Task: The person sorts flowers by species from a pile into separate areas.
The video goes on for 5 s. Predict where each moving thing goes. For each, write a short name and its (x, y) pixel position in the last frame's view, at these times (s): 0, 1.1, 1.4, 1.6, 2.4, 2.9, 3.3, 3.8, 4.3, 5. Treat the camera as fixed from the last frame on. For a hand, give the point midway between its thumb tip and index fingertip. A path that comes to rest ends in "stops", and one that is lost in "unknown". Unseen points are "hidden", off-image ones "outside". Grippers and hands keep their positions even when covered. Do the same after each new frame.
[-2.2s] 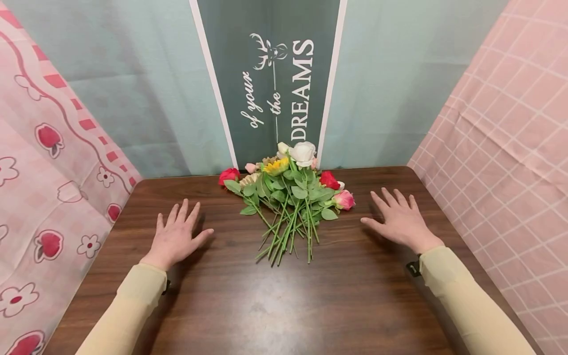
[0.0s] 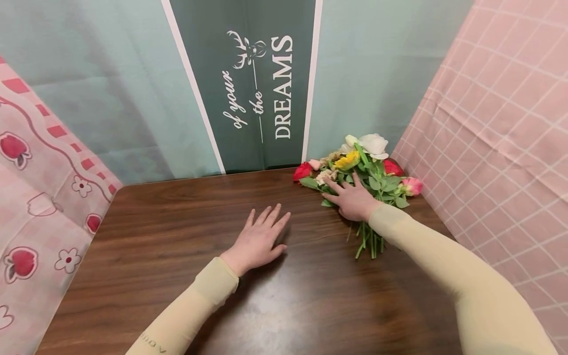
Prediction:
pile of mixed artificial flowers: (366, 183) (377, 184) stops
white tulip: (367, 167) (367, 167) (393, 174) (393, 176) (342, 174) (272, 187) (264, 189) (205, 206) (137, 228) (137, 227)
right hand: (338, 201) (401, 186) (407, 204) (408, 205) (351, 203) (287, 219) (279, 226) (268, 227) (250, 226) (265, 225)

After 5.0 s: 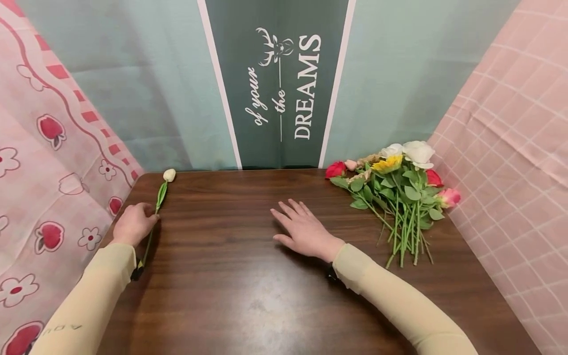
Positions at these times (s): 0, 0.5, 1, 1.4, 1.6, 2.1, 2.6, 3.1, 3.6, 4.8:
white rose: (418, 196) (418, 196) (418, 198) (421, 198) (421, 199) (367, 194) (295, 200) (287, 200) (241, 206) (228, 207)
left hand: (157, 213) (249, 209) (330, 244) (345, 257) (343, 254) (322, 218) (301, 201) (293, 203) (246, 211) (241, 199)
right hand: (278, 224) (361, 200) (428, 207) (427, 219) (427, 217) (371, 210) (300, 220) (293, 232) (295, 220) (352, 206)

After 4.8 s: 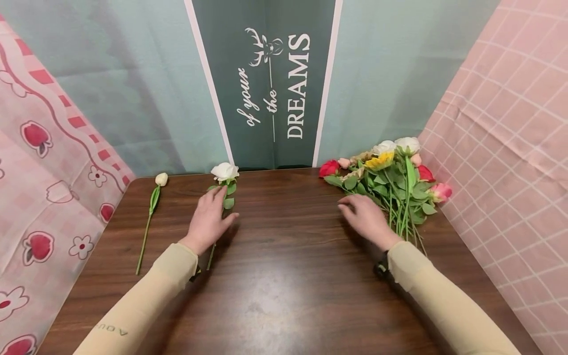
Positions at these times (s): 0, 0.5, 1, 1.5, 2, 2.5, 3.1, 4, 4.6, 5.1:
pink tulip: (408, 197) (408, 197) (409, 198) (414, 196) (369, 189) (307, 193) (297, 198) (148, 216) (148, 220) (153, 214)
left hand: (235, 201) (312, 236) (354, 257) (350, 255) (327, 234) (310, 226) (305, 222) (146, 229) (145, 233) (190, 212)
right hand: (346, 204) (417, 194) (416, 197) (420, 193) (374, 187) (313, 193) (302, 195) (268, 217) (246, 236) (294, 208)

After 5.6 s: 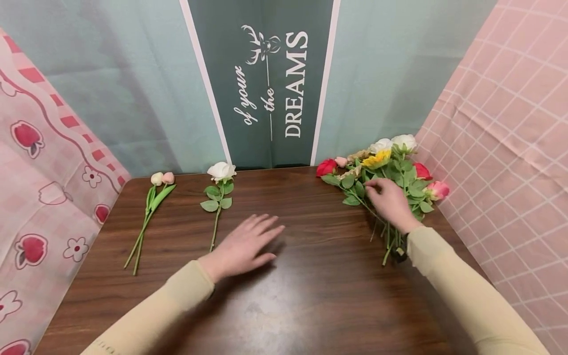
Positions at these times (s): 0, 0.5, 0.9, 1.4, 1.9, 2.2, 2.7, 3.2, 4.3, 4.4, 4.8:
white rose: (405, 185) (405, 185) (404, 187) (410, 189) (415, 183) (394, 171) (315, 191) (290, 195) (222, 210) stops
left hand: (284, 243) (353, 256) (360, 259) (360, 260) (356, 257) (342, 239) (311, 231) (294, 230) (217, 237) (218, 237) (236, 221)
right hand: (374, 186) (416, 180) (410, 191) (413, 194) (424, 182) (398, 175) (319, 193) (292, 198) (261, 223) (262, 223) (282, 214)

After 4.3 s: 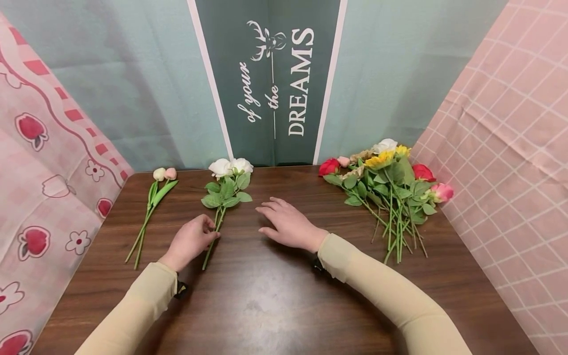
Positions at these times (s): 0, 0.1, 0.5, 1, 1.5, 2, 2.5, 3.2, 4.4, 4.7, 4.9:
yellow sunflower: (390, 188) (390, 188) (390, 188) (390, 188) (390, 188) (393, 189) (393, 189) (392, 172) (298, 202) (291, 200) (290, 200)
left hand: (218, 234) (219, 234) (238, 219) (297, 232) (353, 252) unknown
right hand: (262, 221) (264, 221) (284, 213) (355, 188) (409, 180) (407, 194) (406, 194) (397, 169) (302, 197) (295, 204) (295, 203)

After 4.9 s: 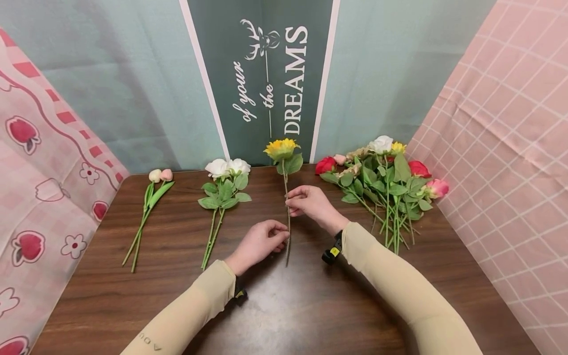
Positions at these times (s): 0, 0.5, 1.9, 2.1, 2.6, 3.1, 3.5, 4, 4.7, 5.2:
yellow sunflower: (287, 199) (288, 201) (299, 204) stops
white rose: (387, 186) (387, 186) (387, 186) (392, 189) (391, 190) (395, 181) (365, 185) (298, 194) (264, 199) (203, 205)
left hand: (292, 234) (274, 239) (366, 257) (370, 261) (367, 262) (359, 254) (336, 233) (299, 223) (267, 221) (210, 223)
right hand: (292, 201) (291, 205) (401, 186) (398, 189) (395, 190) (400, 176) (369, 181) (300, 189) (274, 199) (260, 211)

